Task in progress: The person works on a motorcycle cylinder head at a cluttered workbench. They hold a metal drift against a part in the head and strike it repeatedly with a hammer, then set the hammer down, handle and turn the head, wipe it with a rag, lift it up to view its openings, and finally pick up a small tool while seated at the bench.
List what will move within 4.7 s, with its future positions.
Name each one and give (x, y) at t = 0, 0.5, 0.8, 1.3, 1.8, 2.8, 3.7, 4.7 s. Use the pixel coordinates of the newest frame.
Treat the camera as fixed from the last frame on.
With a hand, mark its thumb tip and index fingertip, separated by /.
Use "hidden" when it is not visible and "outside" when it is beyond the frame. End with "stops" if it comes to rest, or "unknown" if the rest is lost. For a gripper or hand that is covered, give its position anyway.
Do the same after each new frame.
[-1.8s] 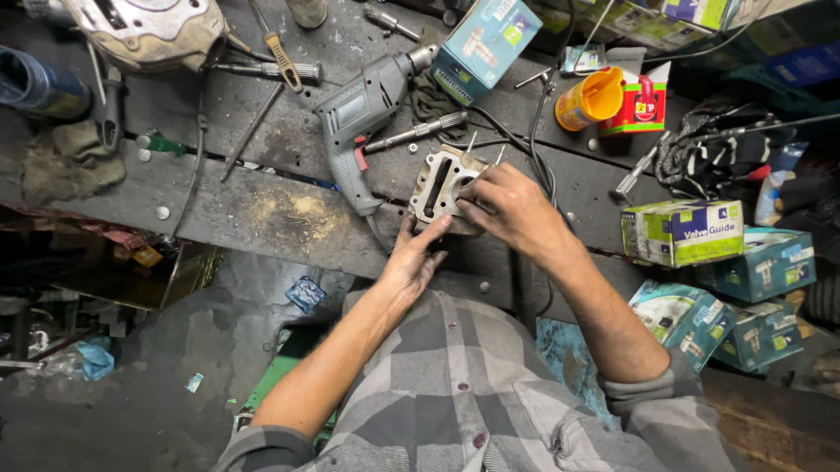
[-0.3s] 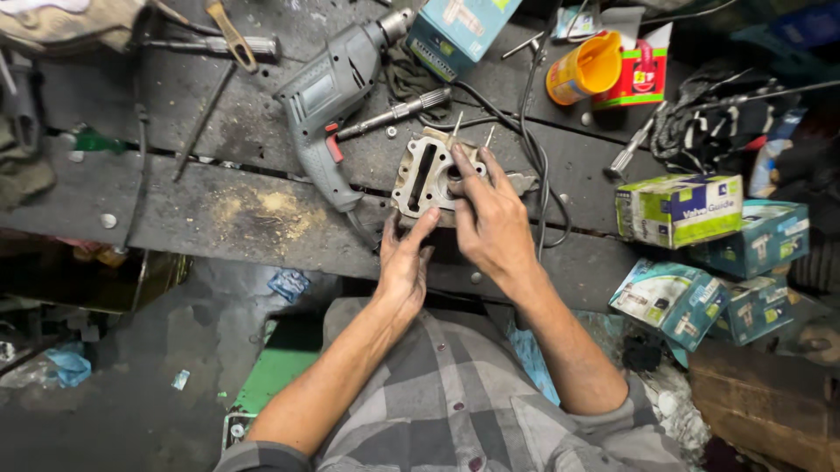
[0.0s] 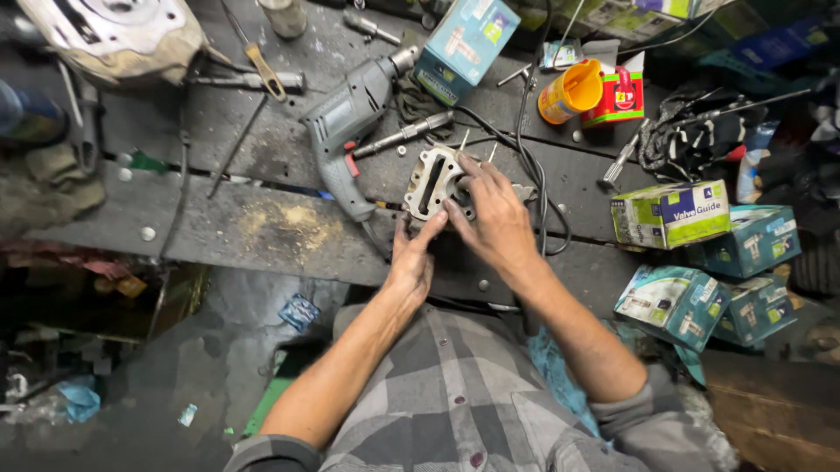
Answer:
olive-green rag: (47, 190) (47, 190) (47, 190) (47, 190) (21, 166) (418, 228) (421, 263) (120, 80)
thin steel engine valve: hidden hidden hidden hidden (539, 208) (417, 286) (403, 267) hidden
left hand: (444, 218)/(413, 201) (444, 214)/(420, 193) (441, 215)/(414, 197) (375, 230)/(359, 206) outside (353, 238)/(375, 221) (400, 258)/(410, 240) (120, 141)/(38, 115)
right hand: (454, 203)/(468, 170) (455, 201)/(460, 183) (715, 4)/outside (661, 194)/(676, 192) (551, 218)/(544, 217) (430, 311)/(447, 301) (457, 292)/(438, 290) (518, 241)/(515, 224)

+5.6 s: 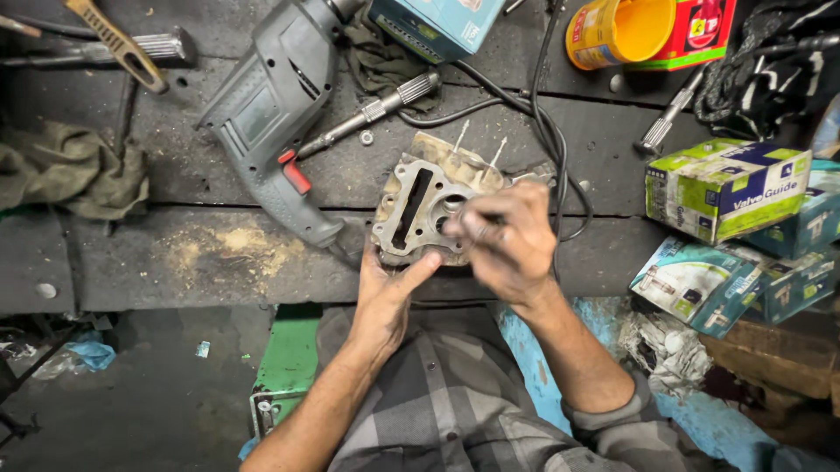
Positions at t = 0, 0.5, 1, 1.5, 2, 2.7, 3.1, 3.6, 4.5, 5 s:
left hand: (436, 259)/(407, 212) (436, 256)/(404, 208) (433, 255)/(397, 213) (436, 252)/(397, 201) (434, 243)/(386, 193) (433, 235)/(387, 191) (435, 235)/(401, 189) (434, 232)/(407, 189) (436, 230)/(395, 189) (432, 236)/(388, 189)
right hand: (448, 224)/(467, 224) (452, 243)/(453, 228) (442, 242)/(451, 231) (454, 241)/(461, 226) (449, 225)/(446, 209) (448, 228)/(446, 204) (452, 215)/(465, 211) (449, 208)/(460, 202) (450, 217)/(453, 203) (448, 221)/(455, 211)

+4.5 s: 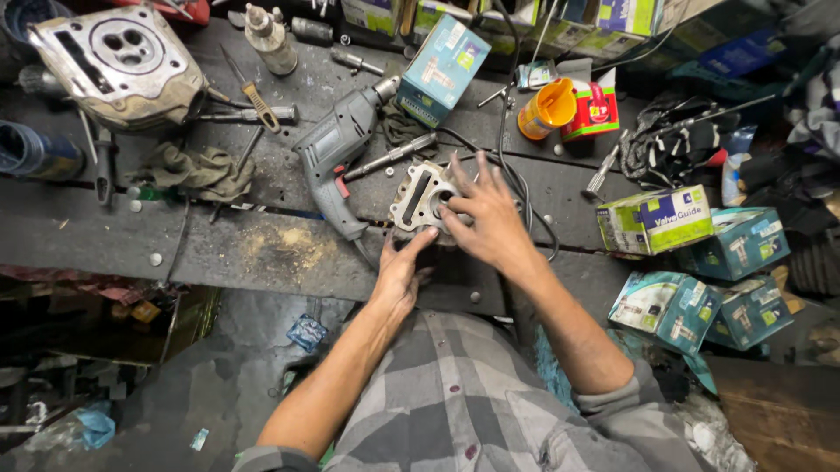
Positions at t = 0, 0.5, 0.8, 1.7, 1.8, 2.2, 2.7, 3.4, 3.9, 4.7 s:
right hand: (442, 217)/(445, 211) (441, 220)/(446, 217) (440, 219)/(442, 206) (438, 203)/(448, 192) (436, 206)/(443, 196) (451, 219)/(443, 203) (440, 205)/(443, 189) (437, 209)/(440, 194) (437, 211)/(438, 192) (442, 209)/(444, 197)

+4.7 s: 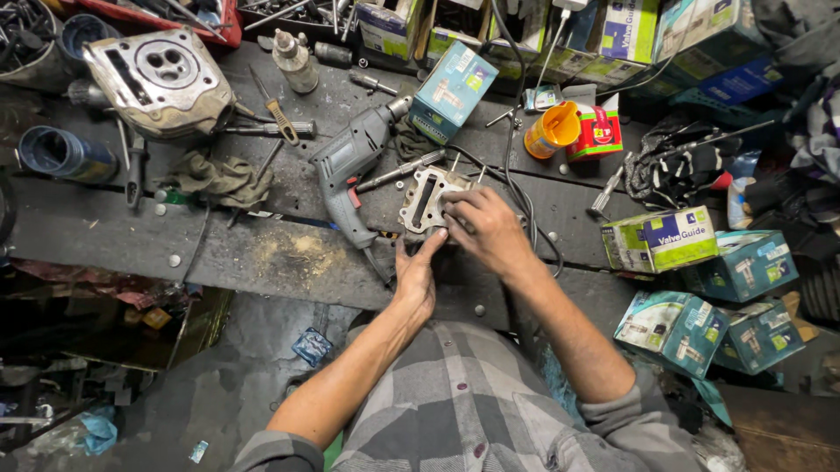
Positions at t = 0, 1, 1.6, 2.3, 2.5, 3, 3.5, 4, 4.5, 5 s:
olive-green rag: (218, 181) (218, 181) (218, 181) (218, 181) (224, 177) (402, 267) (408, 234) (369, 220) (196, 141) (257, 141)
thin steel engine valve: hidden hidden hidden (517, 225) (474, 230) (392, 248) (444, 271) (453, 290) hidden hidden
left hand: (443, 234)/(415, 222) (441, 233)/(418, 214) (443, 232)/(419, 217) (246, 208)/(234, 198) (212, 183)/(195, 174) (380, 287)/(372, 270) (400, 237)/(372, 240) (354, 224)/(322, 208) (143, 149)/(144, 117) (409, 270)/(400, 272)
right hand: (449, 223)/(452, 211) (465, 229)/(454, 213) (449, 214)/(452, 202) (546, 217)/(546, 205) (503, 246)/(501, 240) (447, 282)/(425, 281) (433, 280)/(433, 283) (480, 308)/(498, 306) (488, 238)/(484, 220) (460, 196)/(476, 193)

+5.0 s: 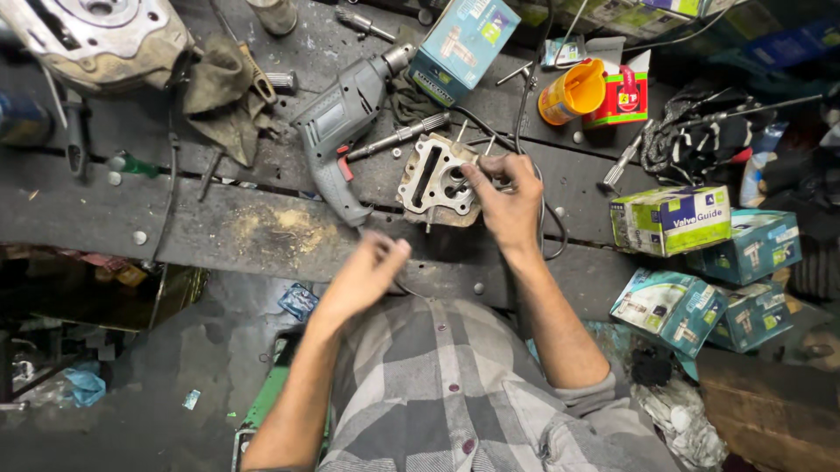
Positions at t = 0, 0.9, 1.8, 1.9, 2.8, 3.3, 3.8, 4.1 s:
left hand: (406, 248)/(396, 248) (432, 216)/(408, 201) (433, 208)/(402, 199) (433, 209)/(402, 198) (433, 211)/(403, 196) (430, 209)/(400, 194) (429, 210)/(401, 197) (430, 213)/(397, 204)
right hand: (466, 170)/(484, 166) (450, 204)/(452, 188) (456, 213)/(452, 190) stops

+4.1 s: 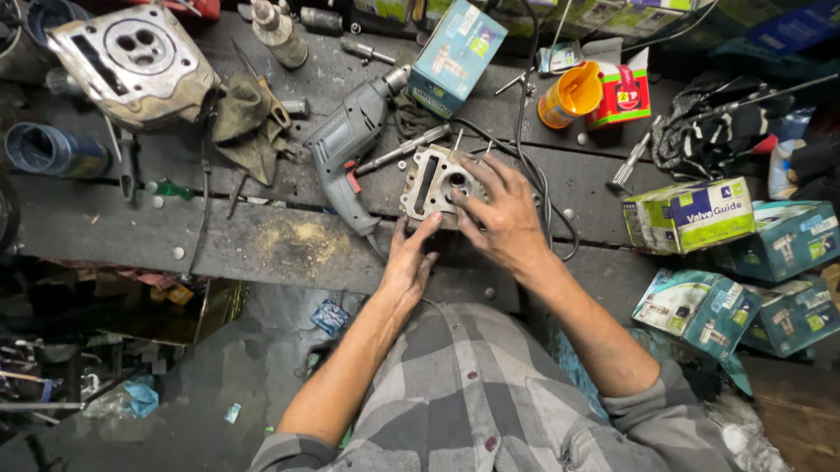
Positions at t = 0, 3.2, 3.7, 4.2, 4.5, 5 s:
small motorcycle cylinder head: (441, 186) hidden hidden (421, 194) (423, 197) (437, 206)

